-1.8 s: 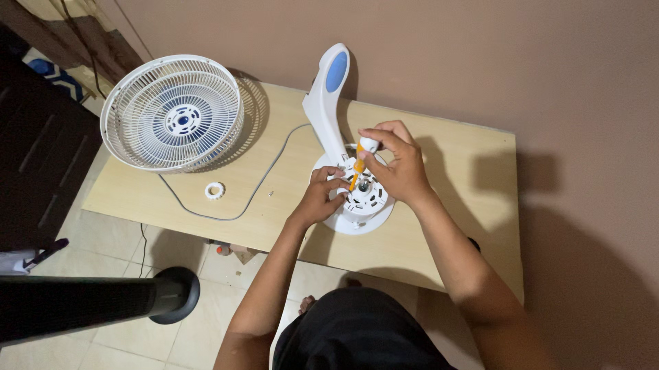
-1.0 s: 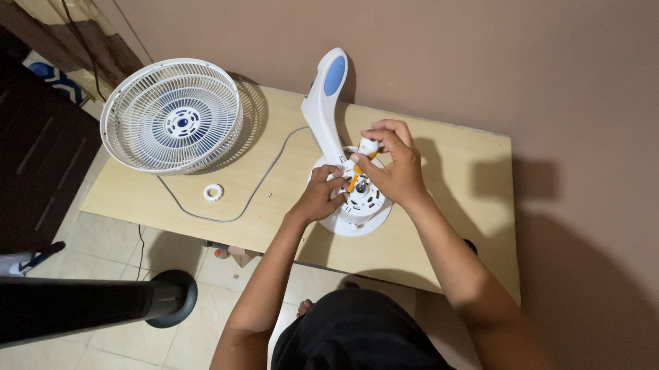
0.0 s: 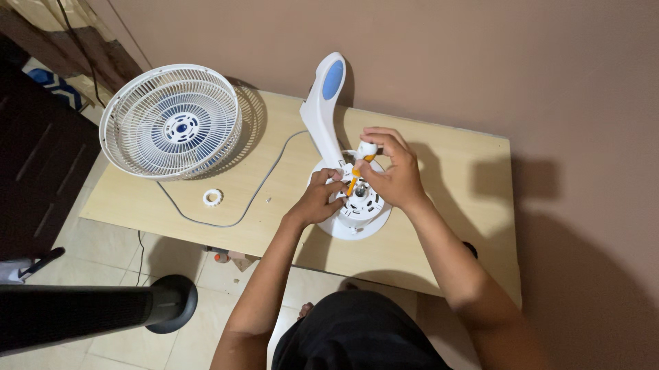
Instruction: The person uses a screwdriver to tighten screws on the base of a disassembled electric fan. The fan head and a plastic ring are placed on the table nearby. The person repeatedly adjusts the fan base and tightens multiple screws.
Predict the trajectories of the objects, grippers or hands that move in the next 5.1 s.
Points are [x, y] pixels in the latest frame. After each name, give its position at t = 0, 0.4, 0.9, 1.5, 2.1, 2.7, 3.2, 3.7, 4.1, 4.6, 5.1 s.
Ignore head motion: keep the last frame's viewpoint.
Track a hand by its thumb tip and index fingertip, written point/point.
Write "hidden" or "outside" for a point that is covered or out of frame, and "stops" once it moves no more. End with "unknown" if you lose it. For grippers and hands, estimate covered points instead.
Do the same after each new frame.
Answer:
left hand: [344, 203]/[346, 192] [342, 204]/[346, 192] [342, 204]/[347, 192] [342, 202]/[347, 192] [344, 198]/[349, 189] [344, 198]/[347, 188] [345, 192]/[351, 174] [352, 169]/[353, 152] [353, 172]/[355, 156] [351, 171]/[354, 156] [343, 200]/[349, 189]

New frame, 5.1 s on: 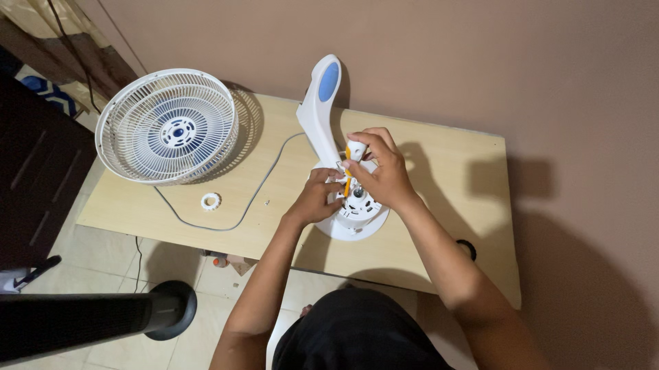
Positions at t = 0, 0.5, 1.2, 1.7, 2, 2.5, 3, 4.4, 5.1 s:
orange and white screwdriver: [351, 166] [356, 167] [395, 169] [400, 194] [396, 208] [403, 213] [405, 208] [379, 171] [358, 172]
white and blue fan body with motor and base: [337, 166] [337, 166] [337, 166] [337, 166] [337, 166] [337, 166] [337, 166] [303, 146] [304, 147]
small metal screw: hidden hidden [319, 205] [251, 226] [259, 206] stops
left hand: [340, 203]/[346, 192] [342, 202]/[345, 193] [325, 203]/[327, 201] [265, 222]/[263, 220] [267, 205]/[267, 209] [263, 205]/[259, 202] [270, 224]/[259, 218] [361, 231]/[335, 199] [364, 235]/[337, 197]
right hand: [349, 163]/[352, 137] [360, 158]/[359, 134] [421, 161]/[439, 141] [437, 185]/[451, 170] [434, 202]/[446, 182] [442, 206]/[454, 187] [442, 202]/[453, 185] [391, 168]/[403, 146] [360, 168]/[362, 152]

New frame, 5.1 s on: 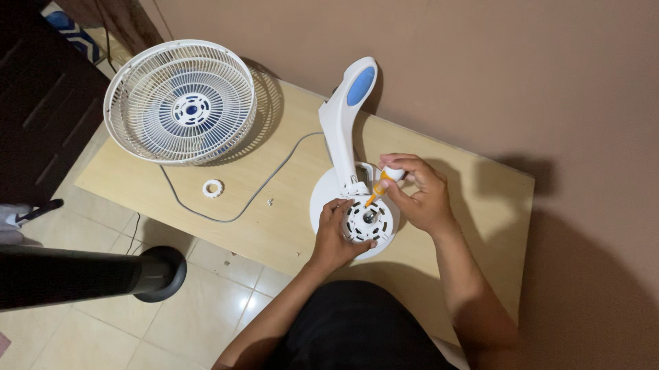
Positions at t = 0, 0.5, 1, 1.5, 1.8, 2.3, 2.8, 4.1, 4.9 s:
orange and white screwdriver: [382, 186] [381, 189] [384, 195] [387, 187] [387, 191] [405, 188] [391, 188] [388, 187] [386, 190]
left hand: [373, 246]/[350, 202] [374, 250]/[349, 198] [374, 252]/[351, 200] [372, 246]/[357, 194] [373, 244]/[367, 201] [363, 240]/[360, 207] [361, 239]/[357, 205] stops
right hand: [384, 181]/[390, 166] [398, 160]/[388, 169] [405, 175]/[407, 183] [382, 169]/[401, 169] [379, 175]/[394, 173] [412, 179]/[415, 169] [388, 173]/[409, 171] [381, 185]/[407, 167] [373, 176]/[405, 170]

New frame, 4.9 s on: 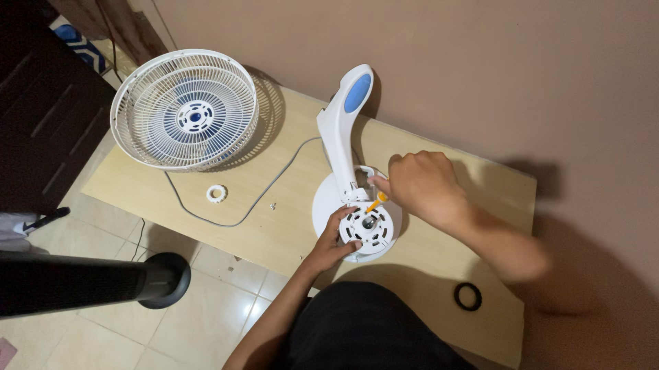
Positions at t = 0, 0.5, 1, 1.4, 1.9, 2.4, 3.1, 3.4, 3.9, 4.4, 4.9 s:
orange and white screwdriver: [382, 196] [375, 196] [371, 196] [367, 188] hidden hidden [372, 204] [366, 189] [367, 192] [367, 194] [368, 197]
right hand: [369, 182]/[401, 176] [375, 206]/[367, 187] [368, 199]/[373, 183] [357, 206]/[371, 181] [373, 200]/[364, 189] [361, 191]/[374, 182] [347, 186]/[380, 170] [368, 198]/[364, 180] [358, 194]/[367, 182] [350, 195]/[372, 172] [375, 202]/[364, 190]

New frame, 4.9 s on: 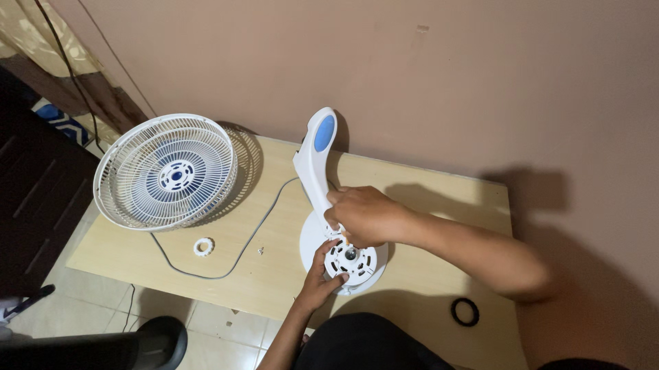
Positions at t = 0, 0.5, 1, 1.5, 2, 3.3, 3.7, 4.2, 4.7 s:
right hand: [352, 237]/[340, 226] [343, 230]/[346, 220] [348, 235]/[347, 213] [352, 235]/[341, 225] [351, 234]/[347, 222] [351, 231]/[339, 220] [334, 222]/[350, 221] [336, 229]/[345, 211] [353, 236]/[330, 222]

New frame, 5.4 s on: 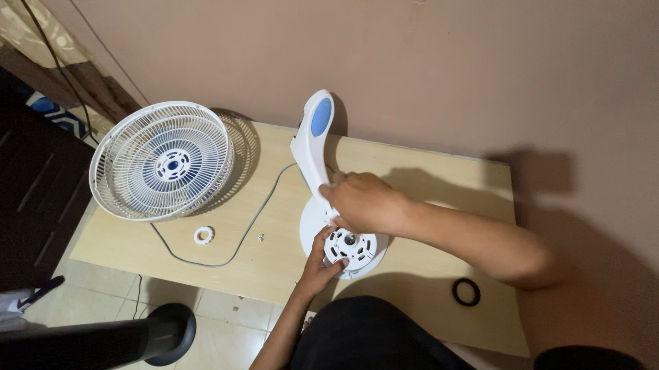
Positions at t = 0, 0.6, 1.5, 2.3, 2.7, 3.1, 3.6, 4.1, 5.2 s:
left hand: [346, 262]/[336, 227] [346, 262]/[335, 227] [346, 263]/[335, 227] [347, 263]/[337, 224] [339, 244]/[346, 223] [347, 235]/[353, 220] [345, 237]/[349, 230] [344, 236]/[354, 226] [341, 238]/[337, 219]

